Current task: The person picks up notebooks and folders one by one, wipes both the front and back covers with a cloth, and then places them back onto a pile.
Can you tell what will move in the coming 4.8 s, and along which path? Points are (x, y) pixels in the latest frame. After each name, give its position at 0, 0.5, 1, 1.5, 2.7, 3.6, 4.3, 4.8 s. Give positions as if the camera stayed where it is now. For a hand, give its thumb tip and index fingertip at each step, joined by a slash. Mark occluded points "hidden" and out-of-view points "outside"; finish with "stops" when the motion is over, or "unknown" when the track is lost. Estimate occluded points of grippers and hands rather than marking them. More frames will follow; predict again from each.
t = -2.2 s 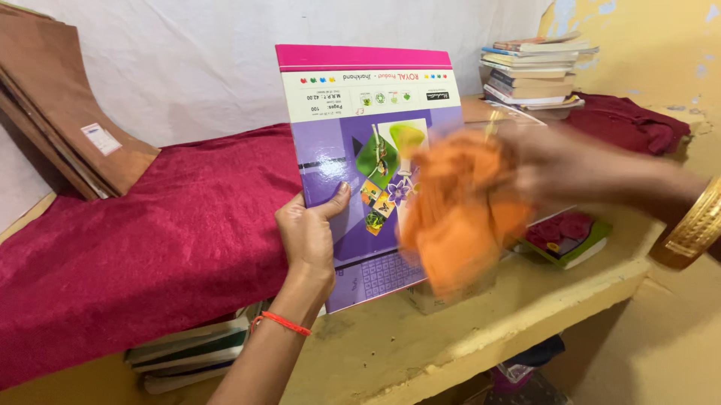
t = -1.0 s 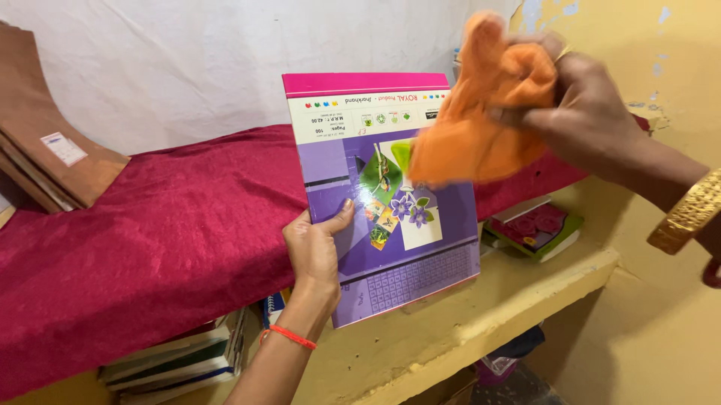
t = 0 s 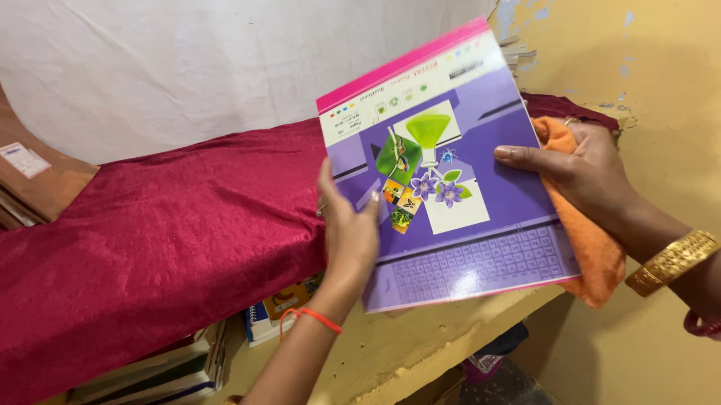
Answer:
purple and pink biology notebook: (437, 180) (412, 163) (424, 199) (418, 166) (345, 191) (336, 193) (338, 198) (330, 205)
orange cloth: (586, 231) (520, 275) (531, 237) (531, 199) (408, 171) (455, 310) (466, 230) (469, 258)
left hand: (383, 193)/(342, 169) (432, 133)/(472, 153) (372, 153)/(407, 155) (374, 168)/(377, 166) (292, 176)/(295, 174) (289, 184)/(290, 177) (288, 192)/(288, 185) (279, 204)/(279, 196)
right hand: (502, 159)/(501, 151) (451, 211)/(446, 172) (489, 181)/(499, 158) (522, 142)/(544, 114) (419, 138)/(409, 129) (434, 275)/(391, 262) (440, 195)/(432, 197) (441, 216)/(411, 217)

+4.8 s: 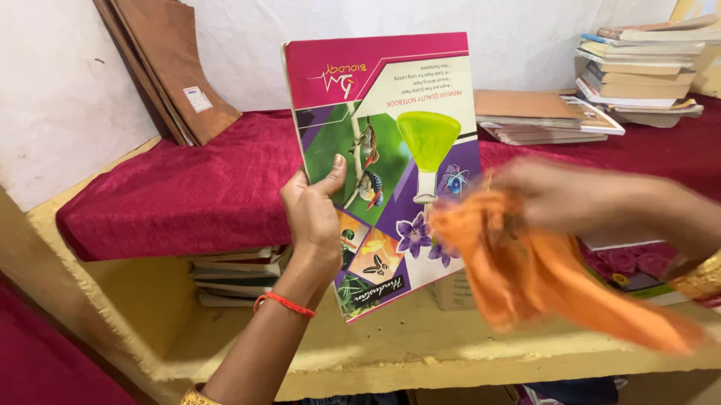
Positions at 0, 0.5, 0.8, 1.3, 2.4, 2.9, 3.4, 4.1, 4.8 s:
purple and pink biology notebook: (389, 171) (358, 178) (346, 188) (348, 214) (359, 179) (343, 136) (350, 172) (351, 179) (347, 189)
orange cloth: (524, 264) (537, 310) (459, 73) (385, 98) (465, 180) (463, 184) (515, 233) (404, 172) (369, 136)
left hand: (342, 158)/(346, 153) (305, 163)/(308, 157) (292, 170)/(296, 164) (304, 183)/(312, 185) (369, 146)/(354, 102) (287, 132)/(187, 138) (323, 174)/(323, 175) (324, 184)/(326, 183) (320, 186)/(322, 179)
right hand: (505, 211)/(472, 205) (495, 253)/(474, 249) (480, 114)/(465, 95) (400, 89)/(394, 50) (432, 130)/(456, 118) (466, 131)/(464, 123) (473, 169)/(492, 152) (425, 161)/(411, 160) (395, 223)/(352, 142)

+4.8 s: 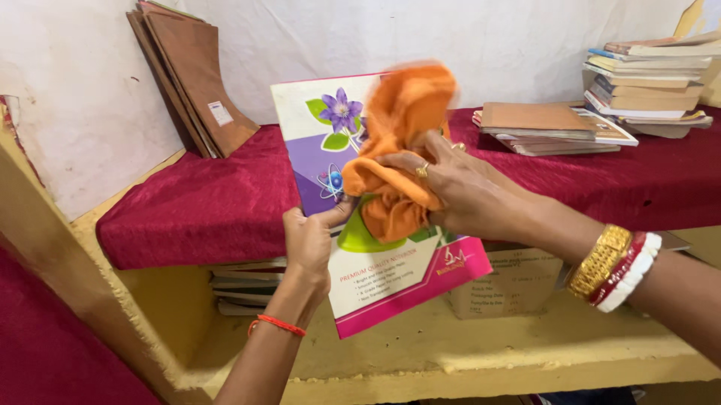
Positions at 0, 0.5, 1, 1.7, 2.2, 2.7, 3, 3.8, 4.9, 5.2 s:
purple and pink biology notebook: (377, 202) (370, 193) (367, 185) (378, 189) (406, 191) (402, 195) (397, 192) (382, 197) (382, 199) (364, 193)
orange cloth: (400, 152) (442, 50) (438, 64) (432, 143) (451, 102) (513, 43) (475, 252) (459, 66) (505, 56) (493, 246)
left hand: (352, 200)/(353, 192) (343, 193)/(345, 192) (333, 188)/(338, 186) (347, 191)/(352, 189) (373, 193)/(377, 190) (369, 195)/(373, 196) (365, 194)/(367, 196) (348, 199)/(353, 197) (347, 200)/(350, 199) (333, 196)/(336, 196)
right hand: (425, 235)/(384, 158) (435, 91)/(428, 72) (451, 112)/(427, 102) (461, 182)/(440, 169) (480, 133)/(475, 121) (513, 89)/(519, 75) (505, 234)/(490, 228) (473, 101)/(469, 94) (519, 92)/(515, 79) (512, 246)/(502, 250)

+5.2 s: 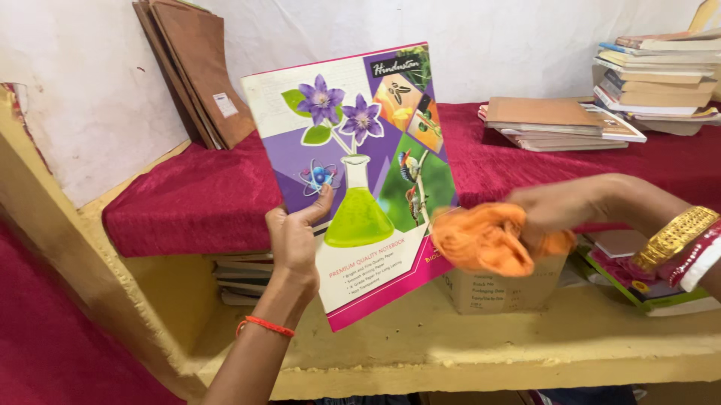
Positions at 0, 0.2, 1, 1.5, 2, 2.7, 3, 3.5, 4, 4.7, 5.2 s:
purple and pink biology notebook: (360, 185) (354, 185) (361, 143) (278, 163) (286, 216) (335, 235) (314, 219) (323, 232) (305, 223) (269, 162) (302, 80)
orange cloth: (490, 239) (506, 168) (452, 109) (342, 178) (343, 180) (377, 143) (411, 216) (352, 176) (390, 124) (445, 73) (442, 178)
left hand: (329, 188)/(333, 187) (314, 189)/(320, 190) (367, 179)/(309, 150) (274, 169)/(336, 150) (301, 205)/(316, 179) (321, 215)/(311, 198) (296, 213)/(291, 209) (295, 226)/(297, 220) (274, 217)/(277, 211) (227, 161)/(231, 153) (250, 69)/(259, 67)
right hand: (510, 239)/(499, 243) (517, 174)/(508, 171) (427, 153)/(431, 128) (354, 188)/(336, 187) (354, 161)/(344, 156) (393, 130)/(383, 118) (400, 196)/(379, 198) (373, 186)/(353, 185) (410, 128)/(378, 127) (437, 61)/(430, 44) (415, 132)/(418, 137)

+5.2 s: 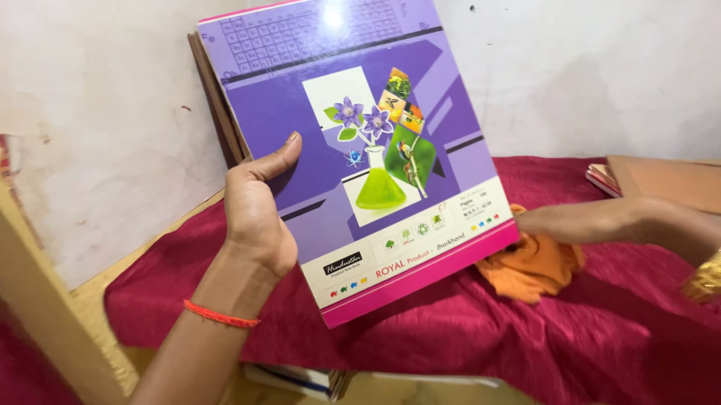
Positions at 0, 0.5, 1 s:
purple and pink biology notebook: (363, 152) (397, 107) (338, 97)
left hand: (292, 138)/(306, 133) (323, 88)/(331, 88) (283, 104)/(286, 100)
right hand: (510, 216)/(507, 215) (474, 126)/(464, 131) (366, 93)/(369, 99)

